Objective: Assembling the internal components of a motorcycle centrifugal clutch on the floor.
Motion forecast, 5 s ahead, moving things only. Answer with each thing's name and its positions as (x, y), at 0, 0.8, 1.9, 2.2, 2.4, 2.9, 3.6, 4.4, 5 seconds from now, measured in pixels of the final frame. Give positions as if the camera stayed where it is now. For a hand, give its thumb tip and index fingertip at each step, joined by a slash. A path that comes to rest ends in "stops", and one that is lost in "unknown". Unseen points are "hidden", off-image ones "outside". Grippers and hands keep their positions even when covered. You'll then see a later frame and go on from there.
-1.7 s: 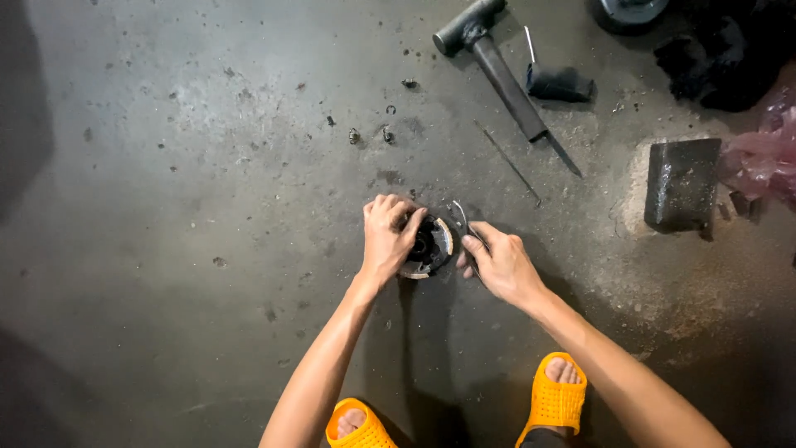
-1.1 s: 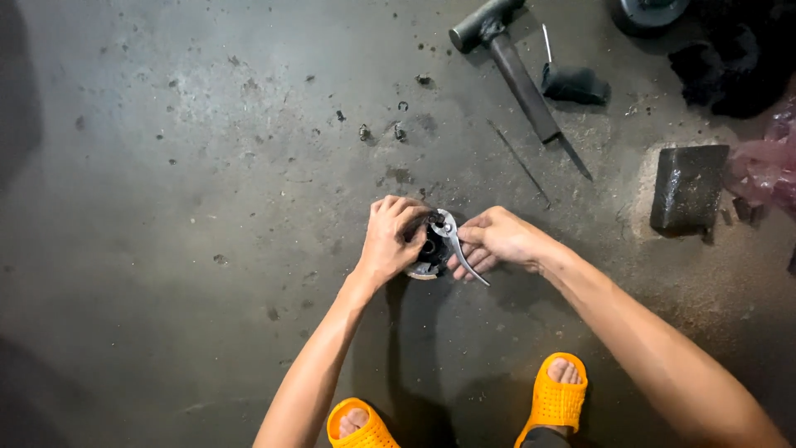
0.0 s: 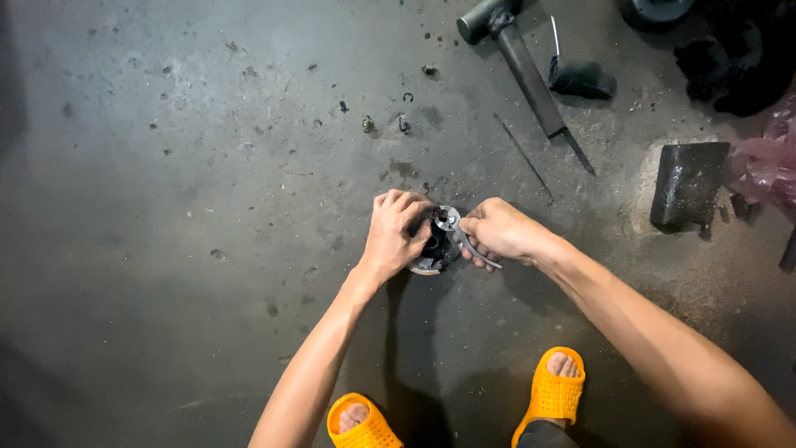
round centrifugal clutch assembly: (429, 241) (434, 243) (453, 256) (453, 256) (453, 256) (445, 243) (446, 242) (432, 253) (428, 251)
metal pliers: (461, 234) (458, 188) (476, 214) (459, 221) (462, 225) (465, 249) (501, 221) (507, 222) (499, 221)
small metal C-clip: (408, 97) (408, 97) (429, 172) (443, 203) (443, 209) hidden hidden hidden hidden
left hand: (430, 224)/(436, 209) (421, 287)/(417, 217) (431, 179)/(427, 174) (439, 208)/(438, 206) (442, 213)/(441, 212) (418, 212)/(418, 211) (431, 221)/(426, 222) (387, 266)/(368, 259) (412, 217)/(410, 216)
right hand: (467, 221)/(465, 238) (460, 195)/(455, 218) (478, 211)/(470, 239) (458, 229)/(466, 258) (460, 233)/(466, 263) (467, 256)/(462, 270) (500, 230)/(493, 238) (502, 229)/(488, 239) (494, 231)/(486, 242)

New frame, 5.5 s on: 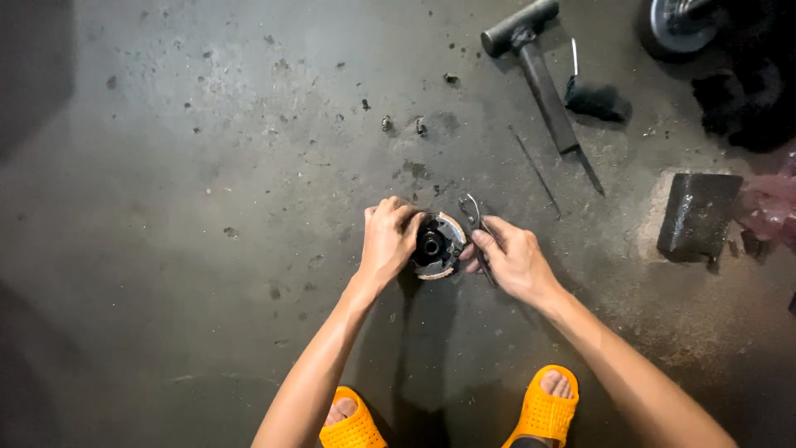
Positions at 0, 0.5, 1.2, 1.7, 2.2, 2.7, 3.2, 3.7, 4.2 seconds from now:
round centrifugal clutch assembly: (432, 246) (432, 241) (429, 241) (428, 242) (429, 241) (434, 224) (427, 227) stops
metal pliers: (478, 229) (454, 240) (452, 238) (454, 238) (451, 226) (451, 200) (501, 206) (448, 298) (442, 301)
small coil spring: (387, 124) (387, 124) (387, 124) (387, 124) (387, 124) (387, 124) (388, 153) (426, 281) (422, 292)
left hand: (425, 217)/(420, 219) (426, 226)/(427, 210) (424, 225)/(425, 210) (424, 227)/(427, 211) (430, 235)/(411, 201) (430, 265)/(415, 196) (394, 162)/(392, 158) (430, 291)/(428, 270) (435, 307)/(432, 293)
right hand: (480, 231)/(470, 234) (455, 224)/(457, 236) (453, 220)/(457, 243) (456, 223)/(462, 248) (456, 214)/(465, 243) (456, 212)/(463, 227) (500, 219)/(485, 239) (446, 305)/(471, 326) (443, 310)/(459, 328)

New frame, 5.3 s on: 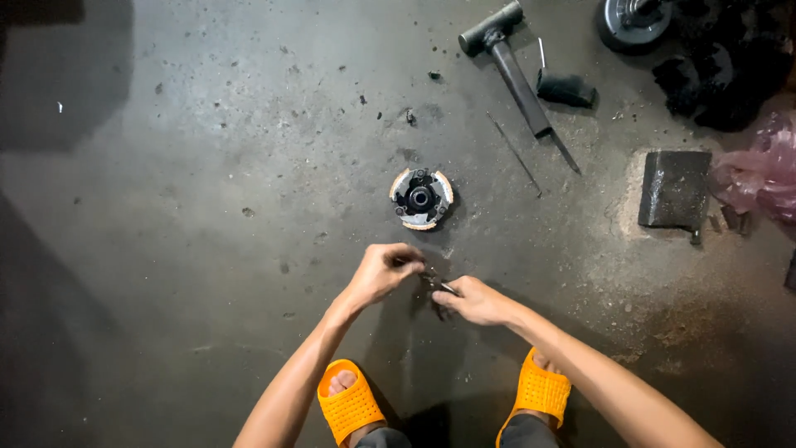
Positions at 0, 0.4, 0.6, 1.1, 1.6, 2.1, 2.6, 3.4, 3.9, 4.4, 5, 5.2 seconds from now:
round centrifugal clutch assembly: (420, 198) (420, 205) (421, 205) (422, 200) (423, 204) (423, 204) (423, 204) (423, 204) (423, 204) (414, 200) (427, 169) (424, 169)
metal pliers: (442, 290) (472, 268) (468, 263) (466, 231) (545, 211) (456, 241) (442, 265) (443, 279) (440, 275) (455, 223) (472, 223) (464, 217)
small coil spring: (423, 263) (427, 227) (427, 222) hidden hidden hidden hidden hidden hidden hidden hidden hidden
small coil spring: (410, 117) (410, 117) (410, 117) (410, 117) (410, 117) (416, 201) (426, 249) (424, 261) (409, 246) (418, 221) (429, 191) (429, 189)
left hand: (421, 270)/(422, 261) (422, 230)/(423, 227) (426, 224)/(426, 223) (432, 228)/(431, 225) (409, 165)/(401, 146) (421, 214)/(408, 194) (426, 260)/(426, 249) (428, 275)/(427, 263) (408, 251)/(406, 245) (394, 221)/(389, 214) (427, 199)/(425, 194) (429, 199)/(425, 195)
right hand: (433, 297)/(454, 315) (465, 267)/(457, 277) (462, 263)/(450, 268) (462, 239)/(449, 241) (514, 214)/(506, 212) (466, 250)/(464, 263) (440, 267)/(463, 291) (432, 287)/(449, 309) (434, 274)/(434, 305) (451, 239)/(439, 241) (468, 231)/(453, 243) (459, 225)/(450, 233)

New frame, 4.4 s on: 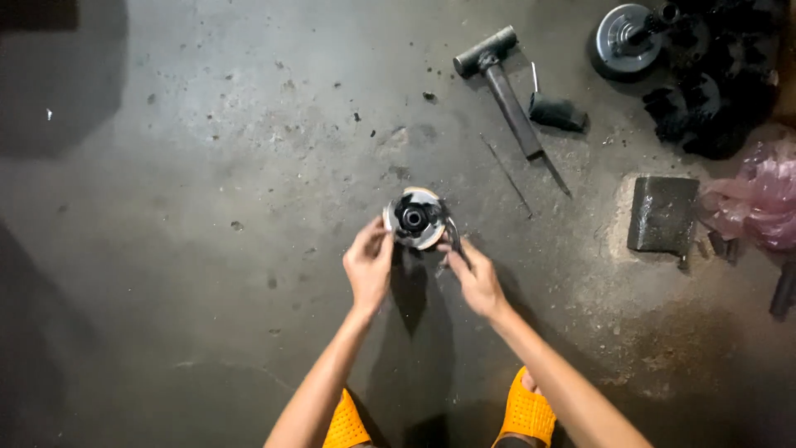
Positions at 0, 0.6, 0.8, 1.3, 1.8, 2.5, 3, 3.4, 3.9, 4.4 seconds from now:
round centrifugal clutch assembly: (414, 218) (426, 187) (424, 187) (420, 185) (425, 206) (425, 206) (425, 206) (425, 206) (422, 228) (432, 211)
metal pliers: (454, 239) (472, 237) (464, 231) (456, 201) (513, 240) (448, 285) (451, 295) (446, 297) (470, 232) (485, 257)
small coil spring: (419, 236) (431, 204) (430, 202) hidden hidden hidden hidden hidden hidden hidden
small coil spring: (429, 96) (429, 96) (429, 96) (429, 96) (431, 110) (438, 275) (434, 283) (431, 275) (397, 252) (440, 227)
left hand: (394, 236)/(390, 230) (427, 215)/(425, 211) (429, 215)/(425, 211) (424, 213)/(421, 211) (423, 130)/(429, 121) (435, 282)/(437, 271) (440, 290)/(441, 280) (433, 280)/(430, 271) (397, 257)/(396, 253) (436, 237)/(435, 232)
right hand: (451, 255)/(439, 257) (467, 247)/(453, 258) (459, 241)/(449, 248) (460, 215)/(460, 229) (501, 257)/(487, 251) (439, 291)/(468, 308) (436, 308)/(465, 319) (435, 305)/(457, 325) (461, 236)/(449, 227) (480, 262)/(463, 275)

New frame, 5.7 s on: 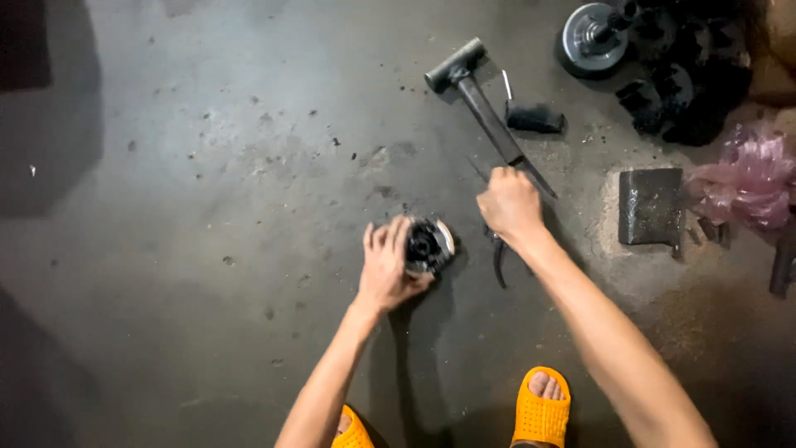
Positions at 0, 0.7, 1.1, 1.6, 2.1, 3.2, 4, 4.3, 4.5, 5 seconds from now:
round centrifugal clutch assembly: (424, 246) (417, 255) (415, 251) (417, 254) (422, 252) (417, 256) (422, 285) (433, 276) (420, 261) (428, 260)
thin wire hook: (483, 175) (452, 220) (431, 250) (437, 249) (433, 262) (431, 264) (456, 253) (467, 249) (462, 248) (448, 249)
left hand: (428, 282)/(408, 218) (416, 270)/(399, 236) (421, 257)/(407, 232) (420, 259)/(407, 236) (421, 260)/(408, 235) (419, 262)/(409, 246) (427, 265)/(419, 259) (436, 304)/(441, 241) (447, 280)/(407, 251) (424, 262)/(409, 246)
right hand: (489, 197)/(499, 184) (448, 246)/(456, 243) (449, 256)/(449, 252) (450, 247)/(458, 248) (446, 275)/(445, 273) (442, 271)/(440, 269) (433, 262)/(434, 250) (488, 254)/(487, 250) (480, 251)/(482, 249) (460, 248)/(463, 245)

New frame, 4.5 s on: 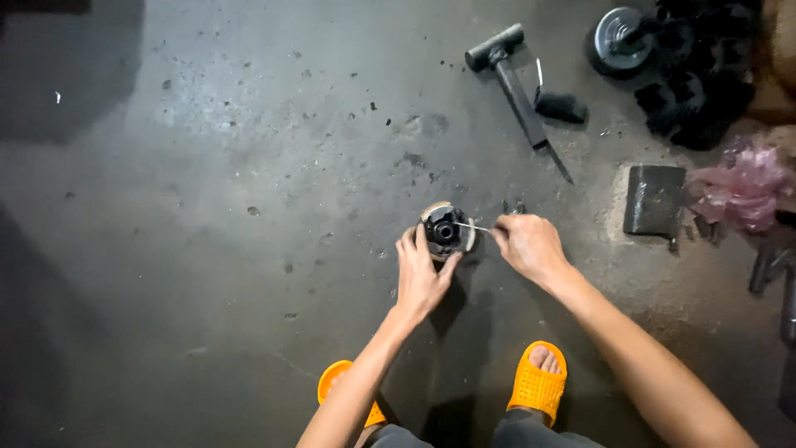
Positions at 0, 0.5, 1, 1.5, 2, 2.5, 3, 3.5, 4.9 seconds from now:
thin wire hook: (479, 228) (465, 228) (459, 231) (463, 247) (462, 250) (464, 233) hidden hidden (487, 275)
left hand: (460, 258)/(423, 226) (437, 240)/(424, 222) (439, 242)/(424, 218) (437, 242)/(425, 222) (435, 238)/(426, 223) (433, 235)/(426, 217) (436, 236)/(429, 217) (433, 233)/(423, 208) (450, 256)/(424, 209)
right hand: (497, 232)/(497, 232) (477, 228)/(478, 227) (479, 229)/(484, 233) (477, 256)/(475, 256) (468, 253)/(474, 257) (479, 233)/(477, 232) (441, 206)/(442, 216) (468, 178)/(474, 188) (510, 238)/(523, 234)

